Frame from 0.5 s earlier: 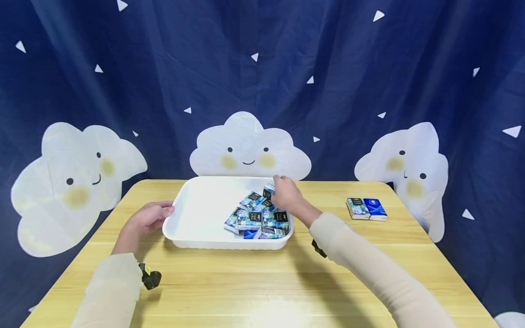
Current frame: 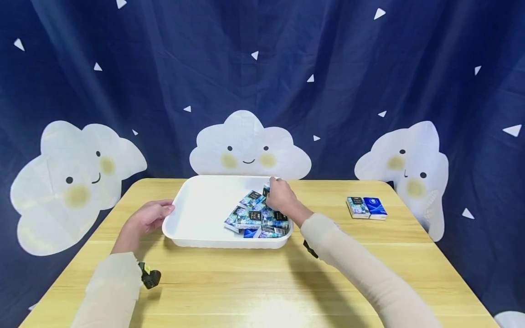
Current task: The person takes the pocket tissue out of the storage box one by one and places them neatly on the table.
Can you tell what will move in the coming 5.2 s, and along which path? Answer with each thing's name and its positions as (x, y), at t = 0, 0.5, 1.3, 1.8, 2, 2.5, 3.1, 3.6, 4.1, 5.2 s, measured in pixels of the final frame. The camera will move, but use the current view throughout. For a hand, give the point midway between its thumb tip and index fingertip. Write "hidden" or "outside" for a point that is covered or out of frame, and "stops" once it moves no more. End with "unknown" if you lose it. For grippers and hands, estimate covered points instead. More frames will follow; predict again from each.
teal and black pocket tissue pack: (266, 191) (267, 192) (266, 192) (266, 191) (266, 192) (268, 188) (288, 175) (313, 186) (325, 197) (316, 205)
right hand: (270, 189) (270, 193) (270, 194) (269, 198) (269, 198) (273, 193) (294, 180) (318, 191) (331, 203) (320, 207)

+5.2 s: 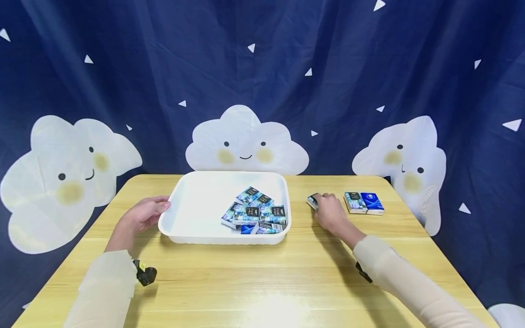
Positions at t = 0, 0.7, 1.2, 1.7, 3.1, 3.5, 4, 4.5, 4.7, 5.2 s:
teal and black pocket tissue pack: (314, 201) (315, 202) (326, 200) (334, 199) stops
right hand: (317, 203) (319, 207) (328, 204) (334, 203) (337, 206) (337, 206) (336, 204) (336, 203) (335, 205) (322, 198)

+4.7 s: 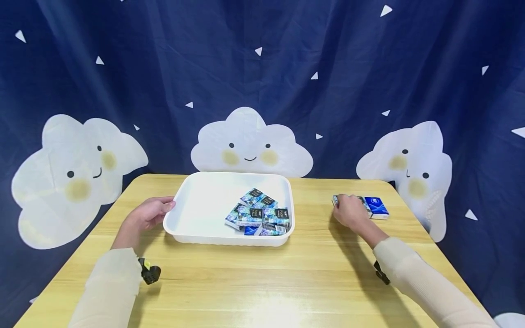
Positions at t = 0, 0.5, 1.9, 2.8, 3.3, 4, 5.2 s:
right hand: (339, 208) (326, 201) (265, 183) (251, 197) (249, 201) (245, 206) (246, 205)

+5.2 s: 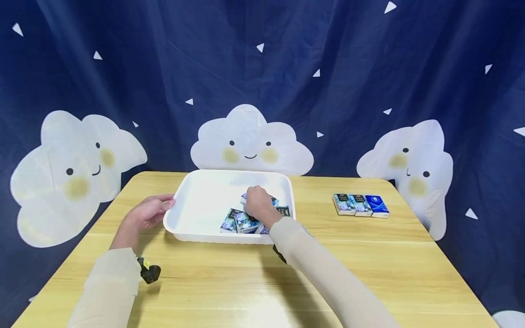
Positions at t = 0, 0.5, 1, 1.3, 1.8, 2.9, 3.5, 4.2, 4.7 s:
teal and black pocket tissue pack: (244, 198) (246, 194) (249, 191) (256, 187) (272, 177) (314, 197) (318, 203) (317, 201) (321, 201)
right hand: (247, 203) (246, 201) (251, 197) (258, 191) (274, 178) (316, 199) (321, 209) (314, 202) (316, 206)

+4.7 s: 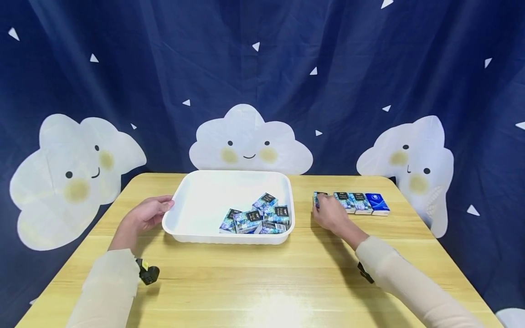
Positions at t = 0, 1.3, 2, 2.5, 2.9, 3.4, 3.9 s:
right hand: (316, 205) (322, 201) (323, 205) (318, 197) (300, 191) (270, 198) (244, 206)

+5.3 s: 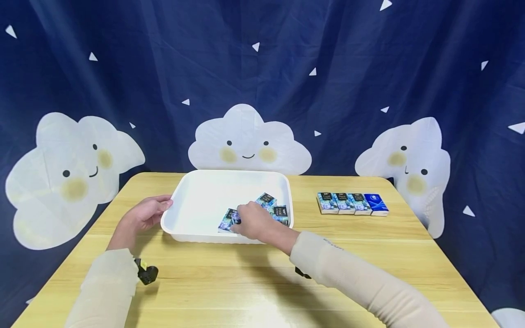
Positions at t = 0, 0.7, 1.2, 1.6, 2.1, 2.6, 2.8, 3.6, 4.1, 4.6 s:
blue floral pocket tissue pack: (238, 217) (255, 190) (288, 186) (305, 195) (304, 212) (304, 218) (304, 218) (305, 221) (305, 221) (304, 213)
right hand: (234, 228) (252, 196) (286, 188) (302, 197) (301, 214) (302, 219) (301, 218) (308, 219) (310, 220) (309, 213)

